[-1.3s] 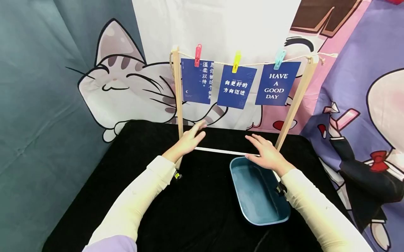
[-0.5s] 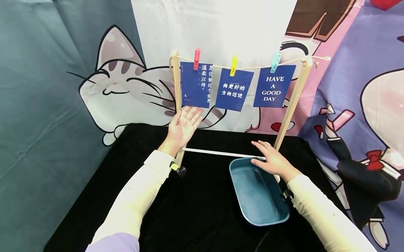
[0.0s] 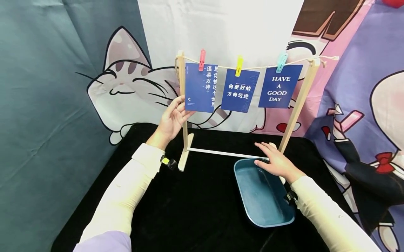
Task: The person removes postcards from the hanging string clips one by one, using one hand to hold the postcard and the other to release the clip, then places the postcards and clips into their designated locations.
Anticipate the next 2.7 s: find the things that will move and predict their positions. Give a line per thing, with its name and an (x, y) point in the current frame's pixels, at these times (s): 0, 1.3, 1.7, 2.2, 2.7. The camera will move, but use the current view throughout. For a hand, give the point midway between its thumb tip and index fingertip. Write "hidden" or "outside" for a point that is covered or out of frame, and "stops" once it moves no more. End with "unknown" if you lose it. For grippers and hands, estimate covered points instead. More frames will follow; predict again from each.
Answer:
left hand: (180, 98) (191, 78) stops
right hand: (255, 153) (248, 146) (239, 125) (222, 80) (204, 42)

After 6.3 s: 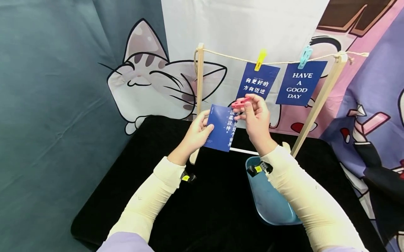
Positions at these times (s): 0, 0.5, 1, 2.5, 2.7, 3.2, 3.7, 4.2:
blue postcard with vertical Chinese text: (220, 128) (221, 148) (216, 167) (207, 184) stops
red clothespin: (240, 104) (246, 127) (258, 148) (255, 183) (255, 184) (255, 183) (253, 181) (253, 181)
left hand: (214, 117) (214, 134) (214, 161) (205, 182) stops
right hand: (246, 97) (250, 121) (261, 142) (255, 185) (254, 186) (253, 184) stops

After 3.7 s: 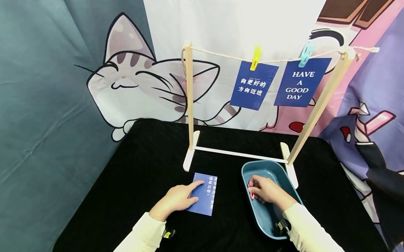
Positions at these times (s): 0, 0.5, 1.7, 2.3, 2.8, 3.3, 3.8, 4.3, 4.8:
blue postcard with vertical Chinese text: (202, 194) (201, 195) (199, 203) stops
left hand: (200, 191) (200, 192) (212, 135) (220, 112) (228, 99) (237, 96) (237, 97) stops
right hand: (249, 190) (249, 190) (253, 133) (252, 107) (250, 91) (262, 75) (267, 65) (272, 55) (257, 42)

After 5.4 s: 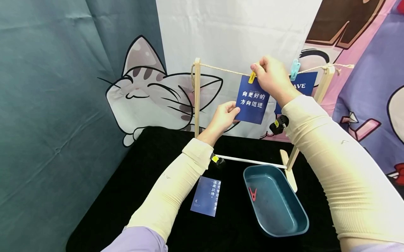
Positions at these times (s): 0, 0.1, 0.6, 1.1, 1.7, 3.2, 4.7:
blue postcard with horizontal Chinese text: (253, 99) (253, 100) (253, 100) (246, 106) (234, 120) (212, 181) (214, 181)
yellow clothespin: (253, 76) (253, 75) (256, 64) (265, 63) (274, 102) (271, 197) (271, 206)
left hand: (242, 107) (242, 107) (242, 109) (234, 108) (225, 122) (207, 180) (208, 184)
right hand: (255, 66) (255, 66) (262, 53) (273, 47) (276, 96) (268, 198) (270, 207)

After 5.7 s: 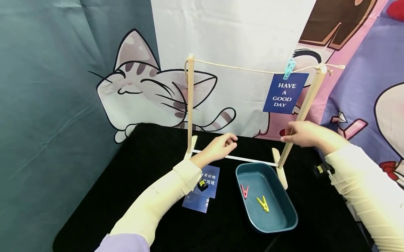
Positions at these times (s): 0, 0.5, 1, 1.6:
left hand: (237, 143) (250, 124) (256, 115) (263, 102)
right hand: (286, 138) (288, 106) (291, 83) (295, 61)

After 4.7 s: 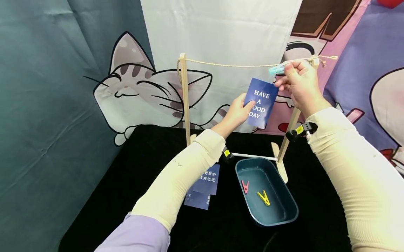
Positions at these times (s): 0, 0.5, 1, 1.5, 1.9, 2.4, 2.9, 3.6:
blue HAVE A GOOD DAY postcard: (260, 104) (242, 118) (224, 137) (209, 158) (203, 173) (202, 177) (203, 181) (202, 182)
light blue clothespin: (277, 70) (272, 103) (271, 128) (263, 163) (261, 176) (259, 185) (258, 188) (257, 189)
left hand: (255, 99) (234, 103) (220, 126) (205, 150) (202, 165) (199, 173) (201, 177) (199, 178)
right hand: (286, 65) (278, 95) (274, 122) (263, 160) (261, 181) (262, 191) (261, 195) (258, 195)

